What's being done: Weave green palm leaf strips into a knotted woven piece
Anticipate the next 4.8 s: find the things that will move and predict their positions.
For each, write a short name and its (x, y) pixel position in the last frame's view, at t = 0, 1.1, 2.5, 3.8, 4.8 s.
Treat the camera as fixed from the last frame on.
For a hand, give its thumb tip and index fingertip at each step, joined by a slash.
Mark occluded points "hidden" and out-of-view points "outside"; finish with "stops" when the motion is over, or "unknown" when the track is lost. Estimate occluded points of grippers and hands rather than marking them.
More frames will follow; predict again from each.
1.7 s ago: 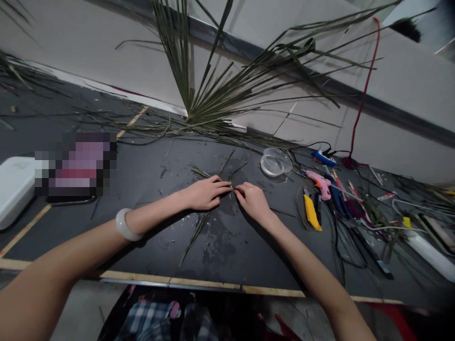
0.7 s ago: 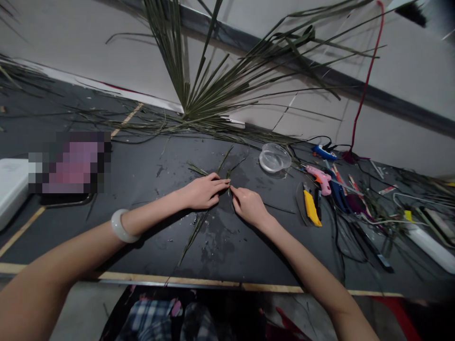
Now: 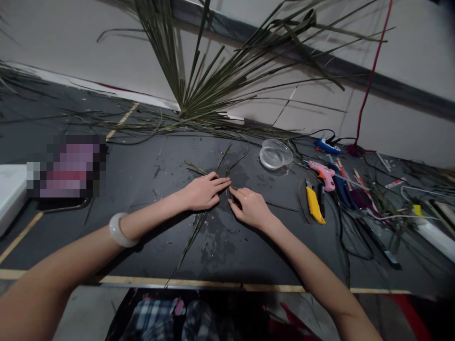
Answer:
left hand: (219, 195)/(231, 183) (219, 195)/(231, 185) (219, 195)/(231, 186) (217, 195)/(231, 183) (214, 195)/(228, 191)
right hand: (231, 200)/(228, 190) (232, 197)/(228, 194) (228, 191)/(228, 198) (232, 189)/(228, 189) (232, 185)/(230, 190)

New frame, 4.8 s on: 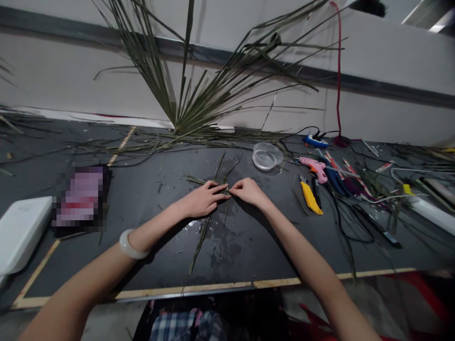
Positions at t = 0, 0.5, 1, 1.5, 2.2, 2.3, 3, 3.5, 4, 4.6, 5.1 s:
left hand: (216, 202)/(228, 197) (217, 202)/(228, 197) (217, 201)/(228, 196) (217, 201)/(227, 191) (217, 201)/(230, 196) (217, 201)/(229, 197) (217, 202)/(226, 198) (218, 203)/(228, 198) (218, 204)/(228, 199) (201, 179)/(210, 177) (204, 183)/(212, 185)
right hand: (231, 190)/(230, 195) (231, 192)/(232, 195) (232, 192)/(227, 190) (236, 201)/(227, 191) (234, 196)/(229, 193) (233, 195)/(228, 192) (236, 199)/(229, 193) stops

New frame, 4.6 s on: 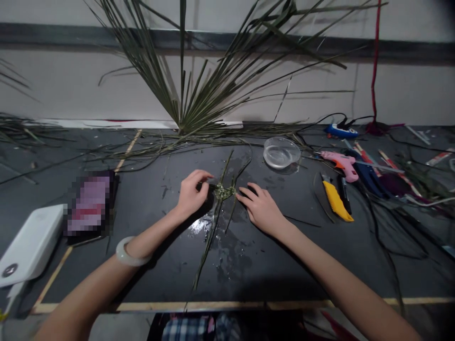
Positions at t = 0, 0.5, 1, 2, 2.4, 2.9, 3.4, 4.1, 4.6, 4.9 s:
left hand: (205, 183)/(214, 181) (207, 188)/(217, 189) (229, 213)/(237, 204) (203, 205)/(208, 204) (228, 244)/(227, 243) (240, 223)/(243, 209) (239, 224)/(241, 206) (238, 223)/(239, 208) (239, 222)/(241, 206) (233, 200)/(237, 196)
right hand: (249, 205)/(235, 196) (248, 203)/(236, 196) (247, 203)/(236, 196) (244, 195)/(235, 195) (243, 197)/(234, 196) (239, 195)/(236, 194) (243, 201)/(235, 196) (245, 201)/(238, 196) (244, 196)/(240, 195) (244, 195)/(241, 195)

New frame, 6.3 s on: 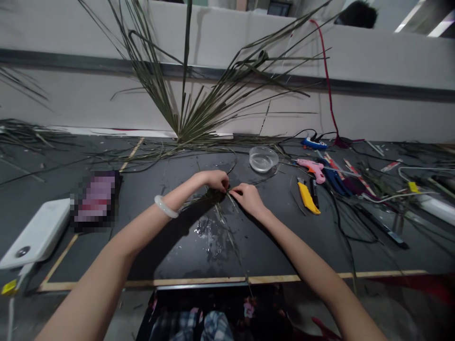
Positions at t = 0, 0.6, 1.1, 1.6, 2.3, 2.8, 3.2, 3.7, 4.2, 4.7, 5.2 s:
woven green palm leaf piece: (218, 193) (206, 179) (208, 145) (216, 169) (220, 199) (219, 198) (219, 198) (222, 198) stops
left hand: (224, 192)/(225, 192) (215, 174)/(214, 174) (212, 139)/(212, 139) (216, 175)/(217, 173) (215, 213)/(220, 214) (212, 217)/(219, 216) (210, 218)/(219, 217) (209, 220)/(220, 215) (208, 220)/(219, 213) (207, 224)/(218, 216) (206, 223)/(218, 217)
right hand: (231, 192)/(229, 193) (227, 179)/(238, 164) (223, 163)/(225, 145) (232, 171)/(221, 162) (224, 213)/(221, 206) (222, 211)/(220, 211) (224, 225)/(231, 226) (221, 223)/(222, 226) (221, 222)/(220, 225) (228, 226)/(222, 223) (227, 228)/(222, 223)

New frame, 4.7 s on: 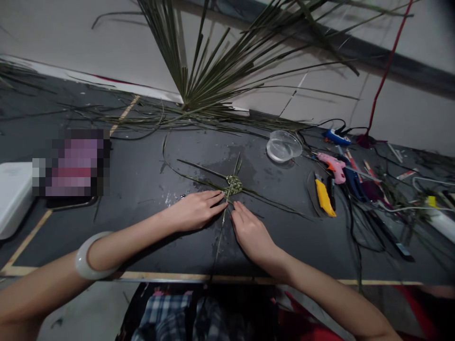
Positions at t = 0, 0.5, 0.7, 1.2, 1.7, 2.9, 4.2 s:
left hand: (212, 213)/(226, 206) (211, 213)/(225, 206) (212, 213)/(226, 207) (211, 215)/(228, 209) (211, 214)/(230, 206) (214, 213)/(227, 200) (218, 203)/(228, 190)
right hand: (237, 219)/(228, 213) (234, 220)/(227, 213) (234, 221)/(228, 212) (232, 213)/(229, 207) (236, 210)/(229, 207) (235, 207)/(227, 201) (237, 205)/(228, 196)

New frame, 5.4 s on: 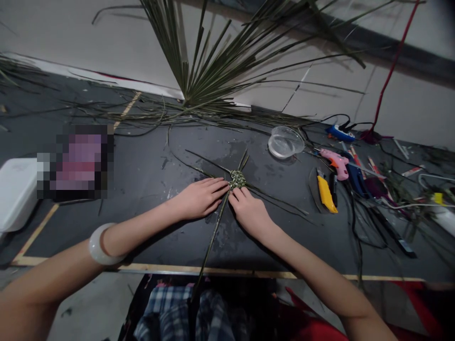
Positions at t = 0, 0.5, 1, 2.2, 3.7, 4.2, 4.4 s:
left hand: (222, 201)/(230, 190) (219, 192)/(228, 183) (229, 177)/(234, 170) (231, 176)/(232, 172) (225, 202)/(229, 196) stops
right hand: (236, 201)/(227, 199) (237, 203)/(227, 194) (239, 207)/(227, 194) (230, 187)/(230, 188) (230, 189)/(230, 192) (229, 191)/(232, 196) (230, 192)/(232, 197)

